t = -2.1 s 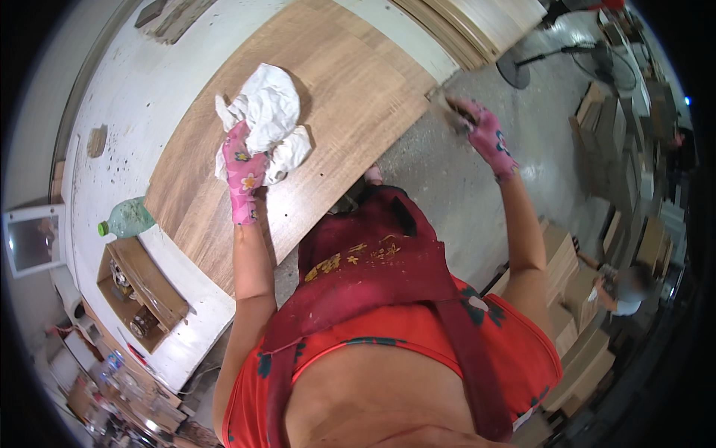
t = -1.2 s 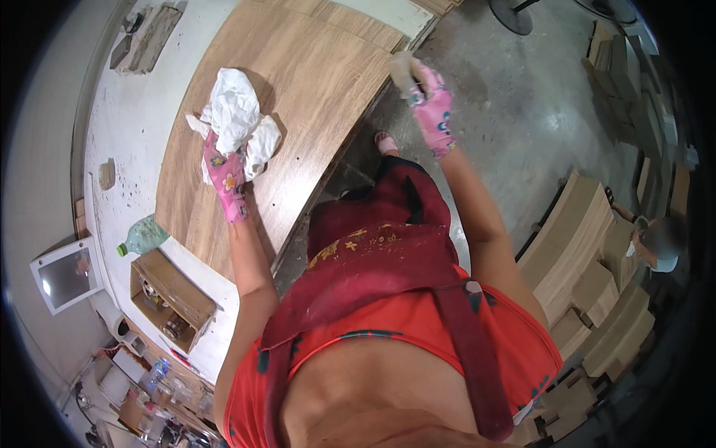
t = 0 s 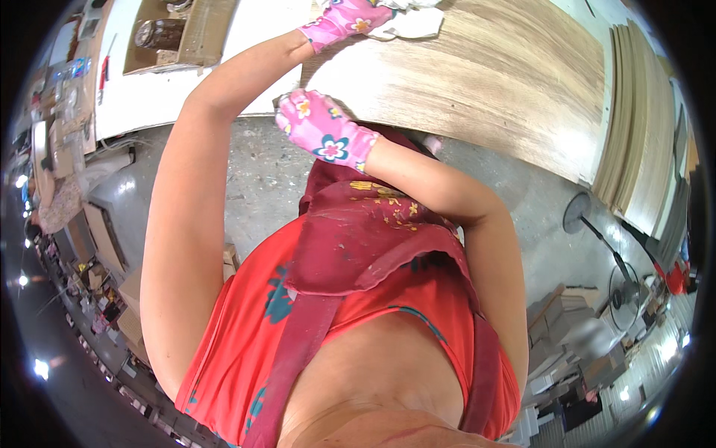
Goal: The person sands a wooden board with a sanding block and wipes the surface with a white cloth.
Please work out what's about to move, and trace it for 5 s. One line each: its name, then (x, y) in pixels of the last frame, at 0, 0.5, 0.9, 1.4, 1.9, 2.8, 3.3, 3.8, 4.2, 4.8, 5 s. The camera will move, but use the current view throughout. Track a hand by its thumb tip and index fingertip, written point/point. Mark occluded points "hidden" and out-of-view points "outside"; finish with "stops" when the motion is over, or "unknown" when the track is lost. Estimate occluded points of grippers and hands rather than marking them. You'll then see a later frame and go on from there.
white cloth: (409, 19) (382, 22) (418, 103) (577, 154) (514, 137) (318, 81) outside outside outside (570, 37) (579, 91)
sanding block: (282, 106) (538, 166) (591, 166) (589, 183) (596, 154) (594, 88) (589, 85) (588, 85) (587, 86) (487, 123) (489, 124)
wooden board: (470, 73) (456, 73) (478, 67) (478, 67) (469, 62) (452, 46) (435, 59) (444, 59) (451, 61) (460, 68) (460, 64)
left hand: (384, 6)/outside (361, 3)/outside (396, 125)/(430, 97) (556, 182)/(576, 175) (486, 158)/(500, 139) (307, 90)/(268, 75) outside outside outside (567, 43)/(577, 29) (559, 91)/(576, 85)
right hand: (297, 126)/(289, 117) (537, 183)/(541, 166) (593, 173)/(598, 164) (569, 182)/(578, 180) (599, 166)/(608, 158) (595, 85)/(601, 81) (589, 86)/(601, 87) (585, 86)/(600, 89) (583, 85)/(599, 89) (509, 122)/(488, 109) (507, 126)/(486, 113)

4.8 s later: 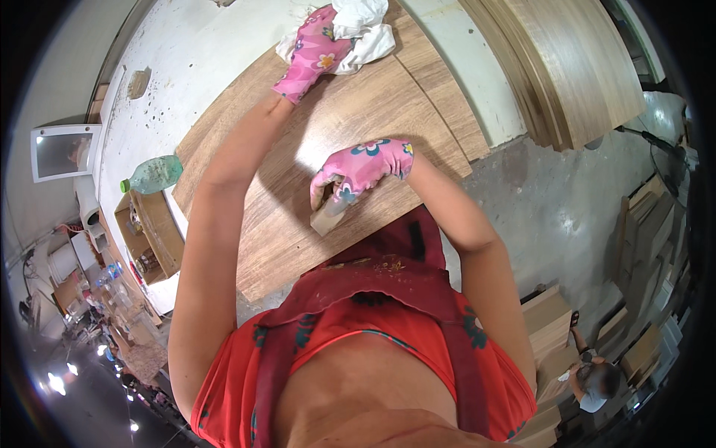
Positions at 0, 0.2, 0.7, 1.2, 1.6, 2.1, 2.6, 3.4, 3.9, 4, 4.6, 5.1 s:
white cloth: (360, 28) (415, 68) (430, 80) (204, 156) (242, 236) (216, 232) (224, 133) outside (579, 78) (584, 149) (283, 105) (231, 138)
sanding block: (329, 216) (325, 221) (334, 213) (390, 54) (416, 43) (468, 182) (592, 209) (618, 189) (607, 144) (579, 145) (232, 210) (233, 249)
wooden board: (319, 157) (313, 157) (307, 157) (314, 143) (317, 163) (321, 172) (404, 119) (565, 31) outside outside stops
wooden board: (442, 95) (442, 95) (442, 95) (442, 95) (442, 95) (442, 95) (442, 95) (442, 95) (442, 95) (442, 95) (293, 160) (272, 166)
left hand: (364, 37)/(358, 10) (395, 95)/(406, 67) (397, 102)/(410, 71) (206, 174)/(191, 166) (236, 252)/(226, 247) (215, 243)/(216, 237) (207, 163)/(210, 145) (508, 21)/outside (570, 112)/(559, 67) (552, 165)/(558, 125) (310, 152)/(299, 130) (267, 209)/(274, 192)
right hand: (351, 194)/(324, 203) (342, 207)/(319, 213) (346, 203)/(323, 204) (391, 58)/(388, 41) (416, 56)/(424, 37) (464, 186)/(473, 161) (573, 221)/(593, 212) (600, 174)/(611, 178) (589, 116)/(608, 118) (597, 121)/(620, 128) (244, 212)/(223, 196) (228, 247)/(232, 236)

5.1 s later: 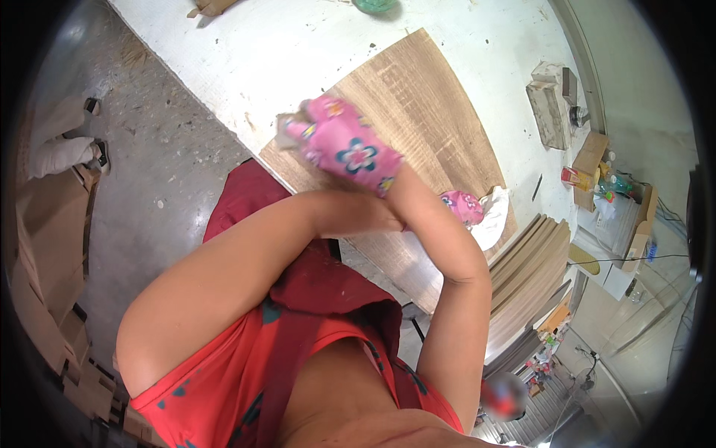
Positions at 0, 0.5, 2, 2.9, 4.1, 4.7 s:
white cloth: (490, 217) (501, 214) (465, 238) (461, 220) (454, 175) (447, 196)
sanding block: (290, 131) (426, 32) (516, 229) (447, 291) (424, 316) (343, 247)
wooden board: (397, 162) (380, 164) (407, 184) (407, 201) (400, 183) (396, 182)
left hand: (409, 230)/(413, 219) (466, 234)/(475, 225) (438, 236)/(466, 230) (447, 221)/(468, 204) (438, 171)/(458, 155) (437, 178)/(462, 159)
right hand: (297, 130)/(306, 122) (430, 36)/(435, 25) (517, 231)/(516, 234) (449, 293)/(455, 288) (412, 312)/(428, 319) (327, 256)/(353, 254)

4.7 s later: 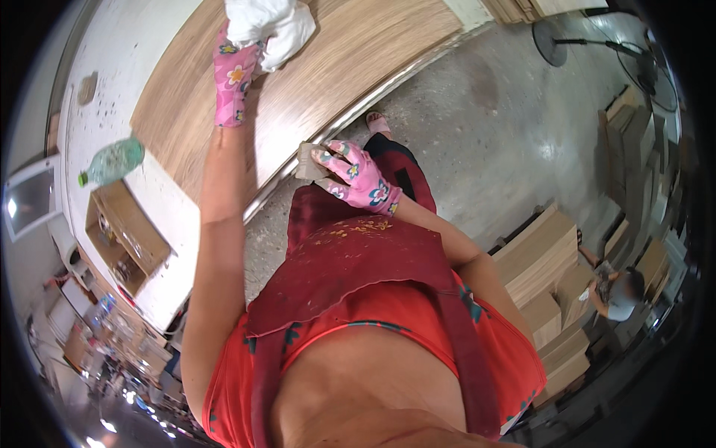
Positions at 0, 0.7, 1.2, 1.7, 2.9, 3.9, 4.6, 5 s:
white cloth: (268, 25) (193, 122) (167, 125) (259, 166) (250, 161) (135, 120) outside outside
sanding block: (311, 161) (224, 233) (369, 89) outside outside outside outside outside
wooden board: (285, 73) (298, 76) (284, 85) (277, 71) (240, 92) (220, 75) (255, 35) (255, 35)
left hand: (240, 53)/(215, 34) (188, 140)/(172, 122) (177, 152)/(151, 140) (257, 199)/(252, 175) (271, 195)/(240, 182) (139, 131)/(140, 129) outside (370, 12)/outside
right hand: (326, 177)/(320, 148) (234, 231)/(231, 224) (380, 81)/(378, 80) (452, 8)/outside outside outside outside outside

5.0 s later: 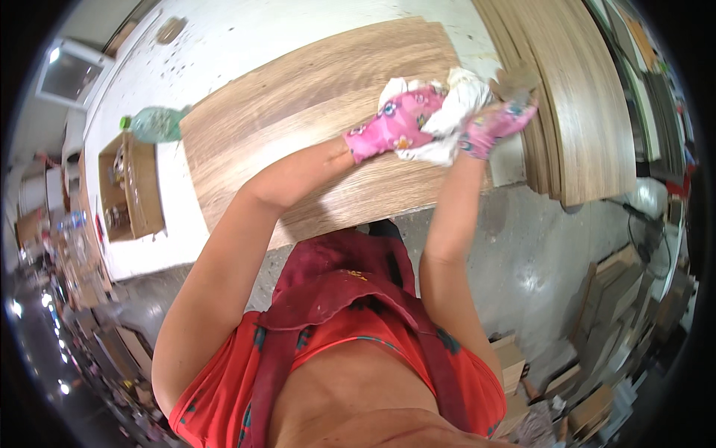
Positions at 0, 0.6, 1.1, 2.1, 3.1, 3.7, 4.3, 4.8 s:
white cloth: (450, 112) (202, 170) (184, 181) (211, 222) (259, 166) (338, 174) (343, 116) (375, 117)
sanding block: (514, 86) (458, 99) (495, 198) (553, 183) (220, 266) (192, 119) (196, 113) (224, 97)
wooden board: (324, 134) (287, 209) (273, 229) (250, 209) (175, 229) (234, 188) (237, 179) (250, 164)
left hand: (434, 138)/(446, 105) (203, 176)/(196, 169) (171, 195)/(179, 188) (205, 243)/(204, 237) (258, 264)/(272, 238) (346, 161)/(341, 125) (355, 175)/(352, 135) (370, 159)/(375, 127)
right hand: (522, 90)/(535, 87) (456, 106)/(478, 96) (494, 205)/(507, 193) (556, 202)/(556, 174) (225, 265)/(224, 256) (193, 122)/(188, 106) (194, 116)/(200, 102) (225, 107)/(232, 90)

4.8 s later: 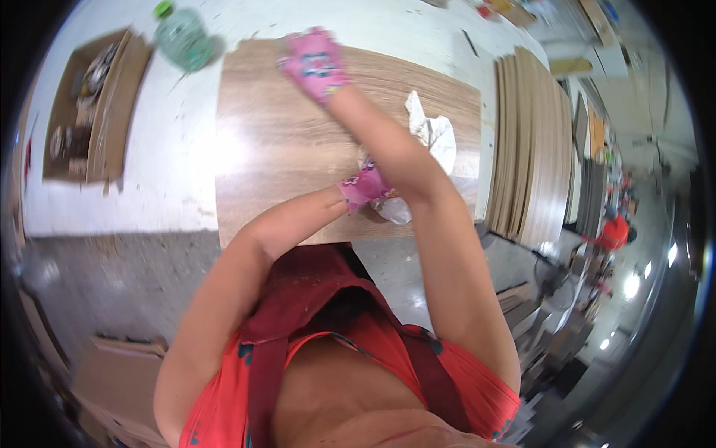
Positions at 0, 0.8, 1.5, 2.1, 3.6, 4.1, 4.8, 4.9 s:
white cloth: (431, 143) (410, 149) (408, 158) (406, 155) (400, 145) (391, 134) (390, 137) (397, 141)
sanding block: (286, 49) (346, 60) (471, 90) (469, 221) (391, 231) (469, 218) (448, 226) (463, 223)
wooden board: (341, 140) (359, 143) (372, 140) (373, 149) (376, 155) (369, 147) (361, 153) (367, 154)
left hand: (415, 174)/(425, 150) (387, 182)/(401, 157) (389, 176)/(406, 153) (386, 169)/(404, 146) (387, 151)/(403, 131) (371, 144)/(387, 116) (368, 142)/(390, 114) (376, 147)/(398, 120)
right hand: (285, 60)/(296, 47) (344, 72)/(350, 62) (472, 97)/(476, 90) (465, 226)/(475, 216) (379, 242)/(398, 229) (462, 222)/(478, 217) (433, 229)/(453, 218) (452, 227)/(470, 221)

